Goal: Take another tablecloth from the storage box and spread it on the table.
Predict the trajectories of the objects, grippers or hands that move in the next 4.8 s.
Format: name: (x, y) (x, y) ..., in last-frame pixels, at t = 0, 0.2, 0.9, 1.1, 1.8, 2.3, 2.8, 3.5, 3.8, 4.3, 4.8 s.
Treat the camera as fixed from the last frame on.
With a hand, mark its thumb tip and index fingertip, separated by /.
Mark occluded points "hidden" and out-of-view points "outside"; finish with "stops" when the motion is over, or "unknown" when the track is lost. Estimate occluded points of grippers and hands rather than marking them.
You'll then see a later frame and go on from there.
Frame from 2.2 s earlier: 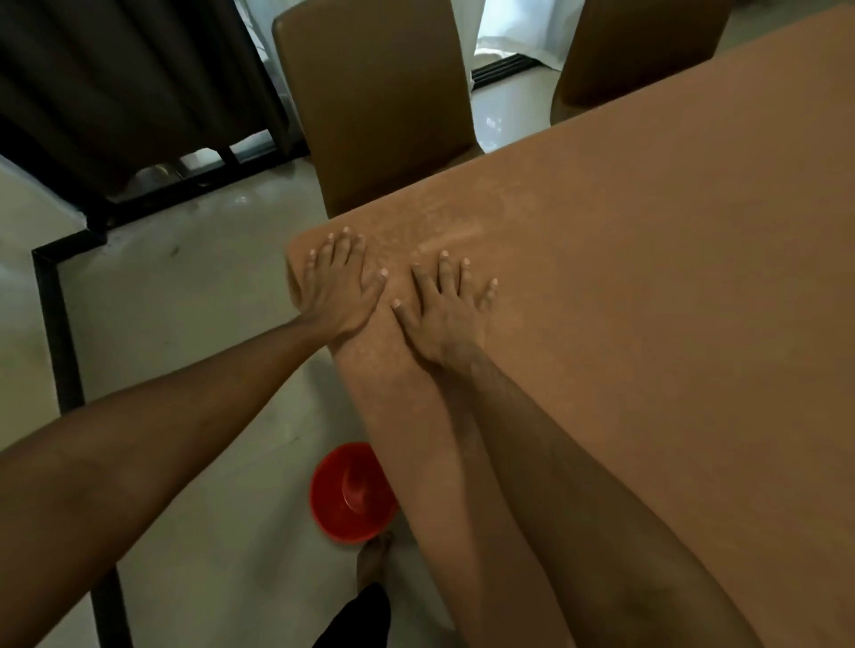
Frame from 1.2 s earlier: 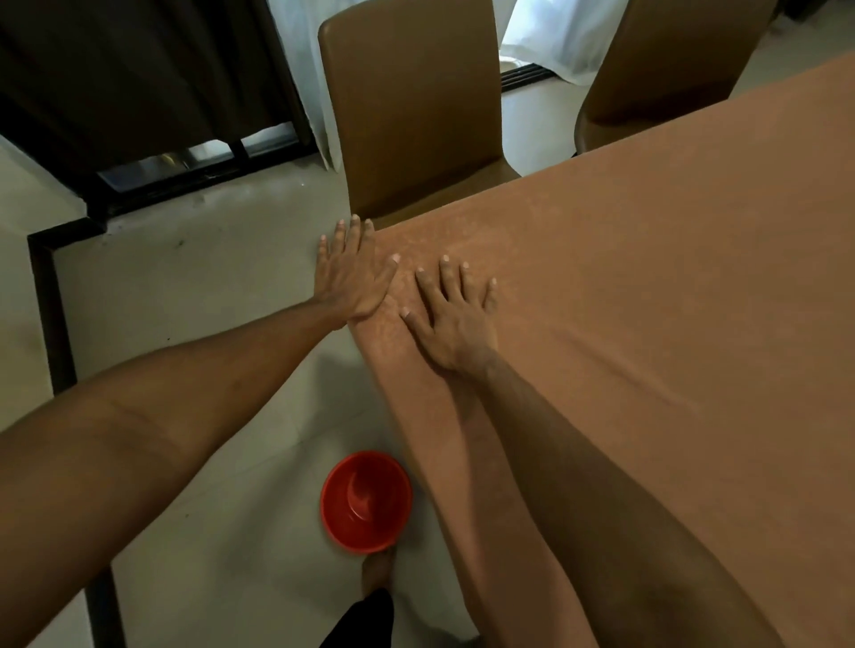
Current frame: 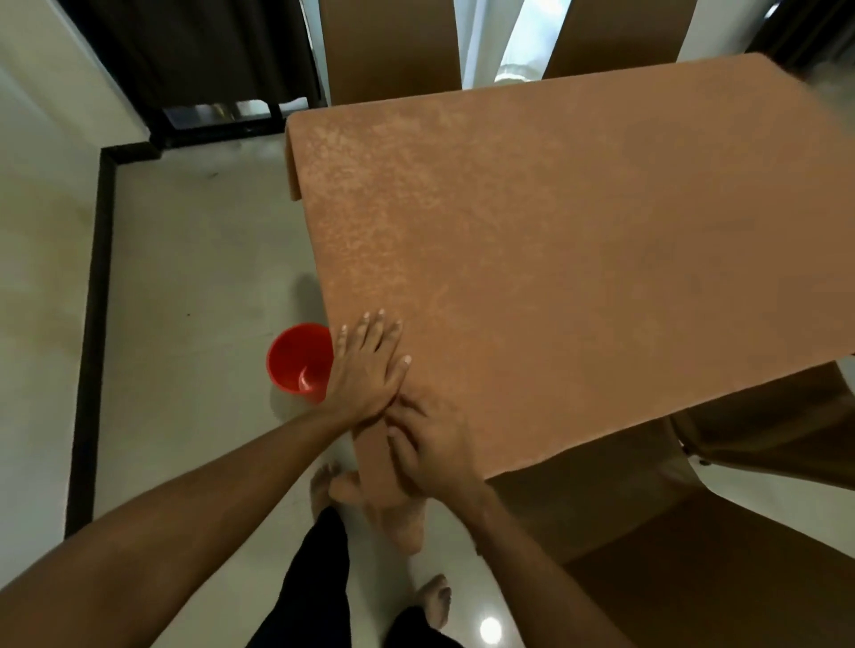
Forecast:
left hand: (404, 357)/(395, 321) (403, 389)/(392, 351) (446, 338)/(441, 314) (462, 332)/(455, 309) (632, 396)/(606, 364) (743, 400)/(707, 383) (779, 337)/(747, 317) outside/(838, 272) outside outside outside
right hand: (394, 429)/(390, 412) (457, 383)/(467, 354) (475, 361)/(481, 333) (533, 353)/(551, 331) (717, 393)/(720, 363) (849, 431)/(819, 406) (816, 344)/(783, 326) outside outside outside outside

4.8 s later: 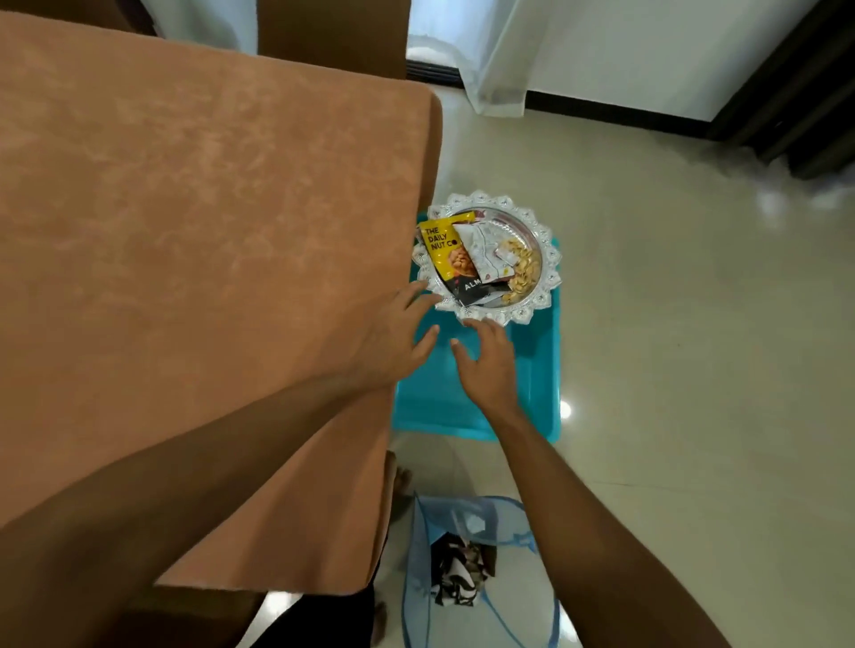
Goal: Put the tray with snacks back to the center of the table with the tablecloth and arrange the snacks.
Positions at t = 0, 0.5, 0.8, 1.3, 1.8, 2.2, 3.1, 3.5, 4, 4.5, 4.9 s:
silver pedestal tray: (486, 258) (488, 256) (490, 261) (508, 317) (502, 311) (524, 314) (447, 381) (91, 419) outside outside outside
left hand: (433, 327)/(433, 297) (439, 257)/(408, 253) (440, 263)/(413, 261) (469, 308)/(445, 282) (455, 291)/(438, 273) (472, 293)/(458, 268) (328, 351)/(311, 296) outside outside outside outside
right hand: (454, 343)/(465, 327) (532, 278)/(558, 259) (534, 280)/(552, 266) (546, 354)/(577, 337) (554, 323)/(567, 319) (577, 325)/(601, 326) (550, 378)/(576, 381) (233, 392)/(286, 375) outside outside outside

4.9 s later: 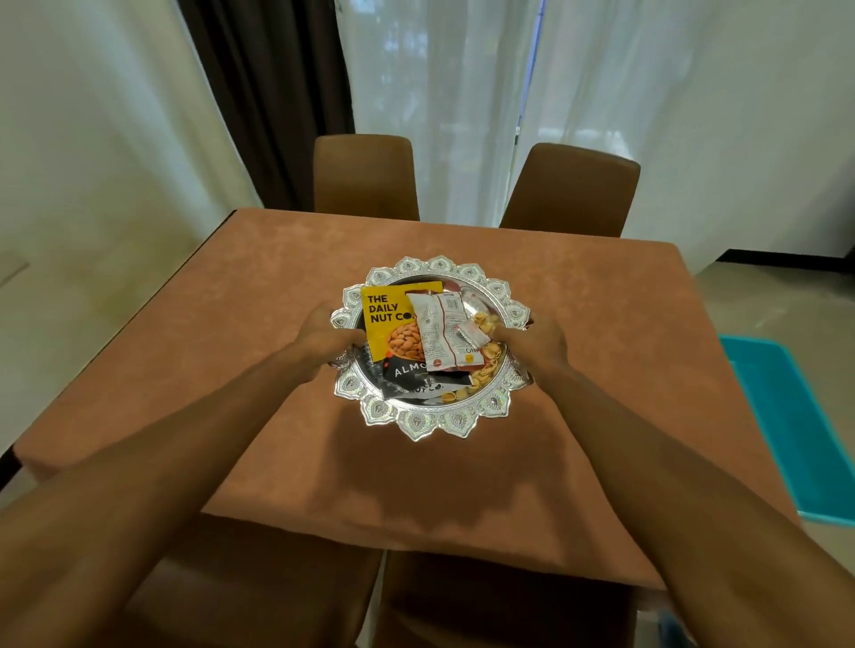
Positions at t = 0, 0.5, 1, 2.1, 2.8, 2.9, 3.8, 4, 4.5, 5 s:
silver pedestal tray: (432, 346) (419, 286) (424, 280) stops
yellow almond pouch and white snack packet: (419, 334) (419, 334) (419, 334) (416, 265) (414, 261) (414, 260) (398, 216) (398, 199) (409, 217) (400, 232)
small red and white sachet: (472, 334) (472, 334) (472, 334) hidden hidden hidden (427, 258) (423, 267) (402, 295) (424, 256)
left hand: (363, 341)/(351, 316) (368, 284)/(360, 265) (377, 272)/(367, 253) (424, 261)/(395, 243) (436, 261)/(408, 253) (439, 263)/(413, 253) (399, 233)/(404, 203) (398, 217)/(403, 185) (405, 231)/(417, 204) (397, 244)/(404, 217)
right hand: (490, 330)/(502, 331) (470, 278)/(480, 278) (471, 273)/(483, 272) (448, 275)/(440, 270) (446, 274)/(437, 276) (441, 275)/(433, 275) (426, 266)/(419, 263) (422, 270)/(414, 268) (400, 295)/(388, 297) (427, 259)/(423, 251)

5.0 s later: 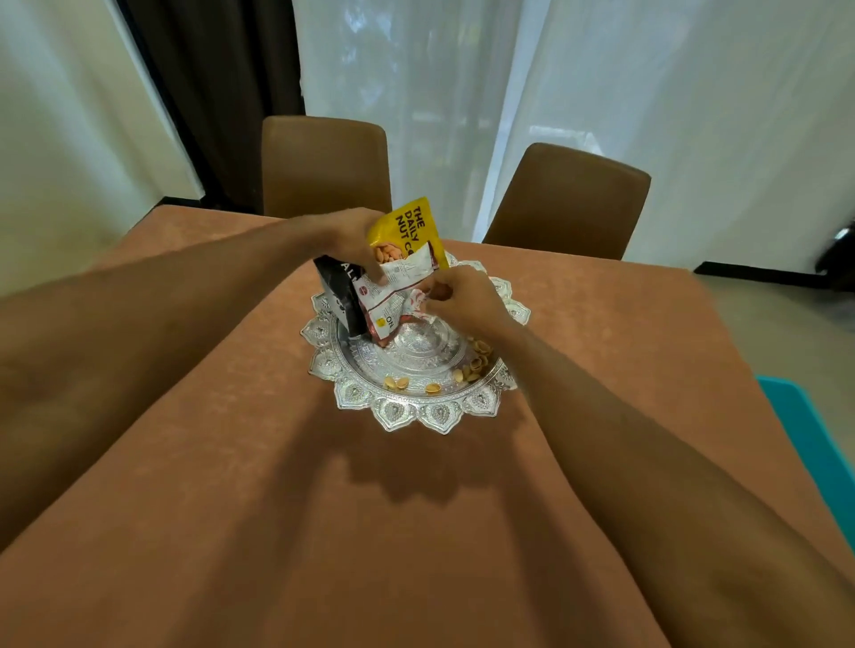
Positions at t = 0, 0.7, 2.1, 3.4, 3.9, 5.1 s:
small red and white sachet: (419, 299) hidden (418, 342) stops
handful of loose nuts: (472, 365) (466, 377) (414, 409) (346, 439) (378, 426) hidden
left hand: (382, 285)/(391, 243) (441, 363)/(440, 348) (420, 359)/(390, 378) (384, 307)/(405, 306) (376, 298)/(373, 321) (406, 325)/(374, 361)
right hand: (424, 305)/(418, 293) (470, 323)/(468, 322) (432, 364)/(464, 385) (366, 301)/(395, 333) (428, 341)/(439, 353) (395, 378)/(417, 397)

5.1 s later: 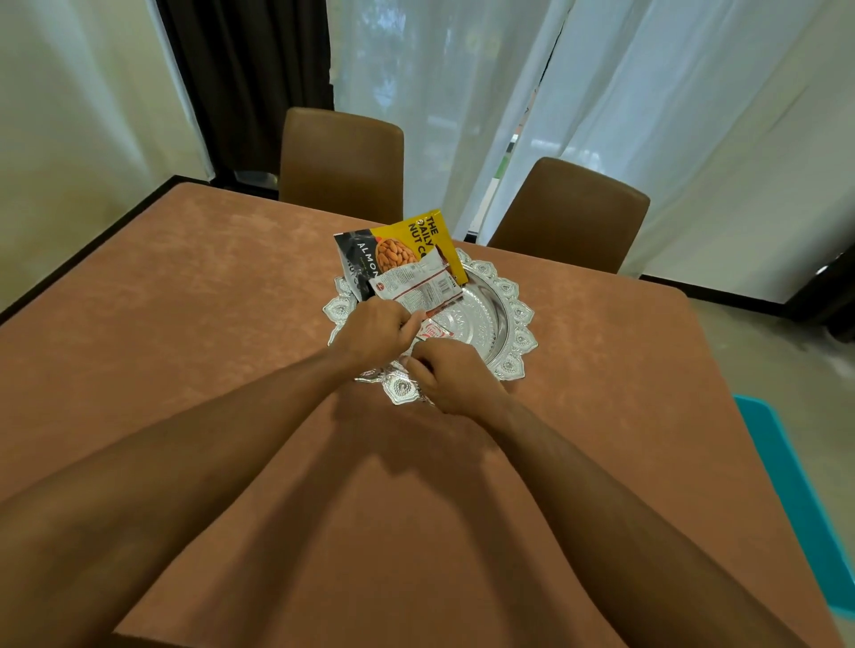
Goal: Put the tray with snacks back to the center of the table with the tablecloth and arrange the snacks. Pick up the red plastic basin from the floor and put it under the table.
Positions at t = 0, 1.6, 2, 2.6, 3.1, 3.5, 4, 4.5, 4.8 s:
left hand: (420, 311)/(390, 341) (410, 305)/(428, 311) (416, 299)/(432, 306) (401, 303)/(392, 313) (390, 291)/(380, 316) (350, 305)/(338, 335) (237, 514)/(199, 573) outside outside
right hand: (407, 358)/(426, 376) (399, 299)/(415, 329) (397, 294)/(408, 318) (465, 359)/(480, 374) (418, 386)/(413, 370) (427, 375)/(423, 361) (370, 513)/(360, 502) outside outside

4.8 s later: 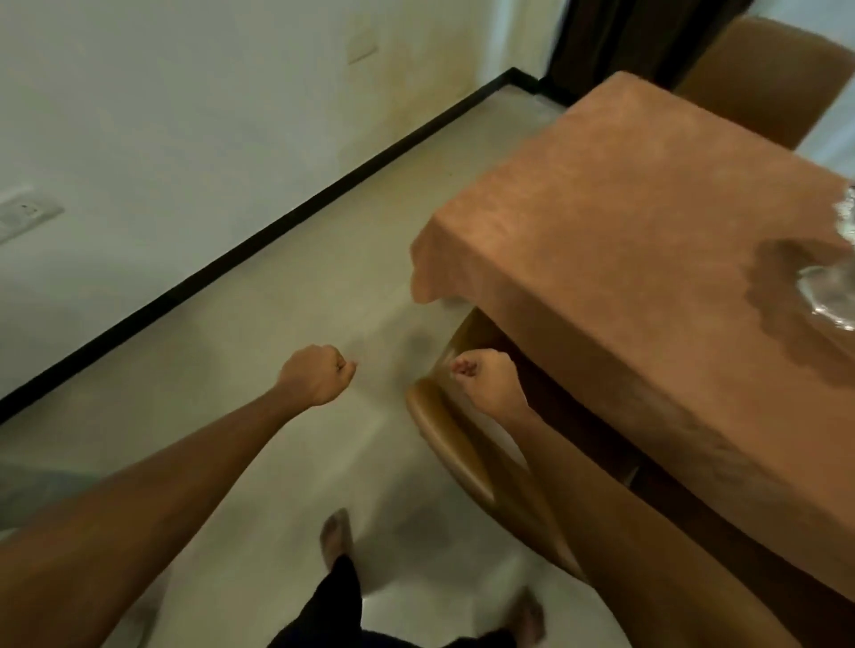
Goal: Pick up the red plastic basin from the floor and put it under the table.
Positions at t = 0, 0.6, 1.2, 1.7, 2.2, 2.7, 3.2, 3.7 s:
left hand: (351, 363)/(324, 386) (278, 288)/(256, 295) (377, 179)/(361, 176) (425, 150)/(410, 150) (440, 182)/(433, 189) (464, 223)/(453, 220) (476, 228)/(473, 230) (453, 200)/(453, 205)
right hand: (454, 375)/(451, 377) (353, 280)/(351, 280) (412, 203)/(406, 201) (451, 183)/(449, 176) (452, 200)/(451, 193) (473, 243)/(472, 240) (488, 236)/(498, 232) (469, 240)/(491, 235)

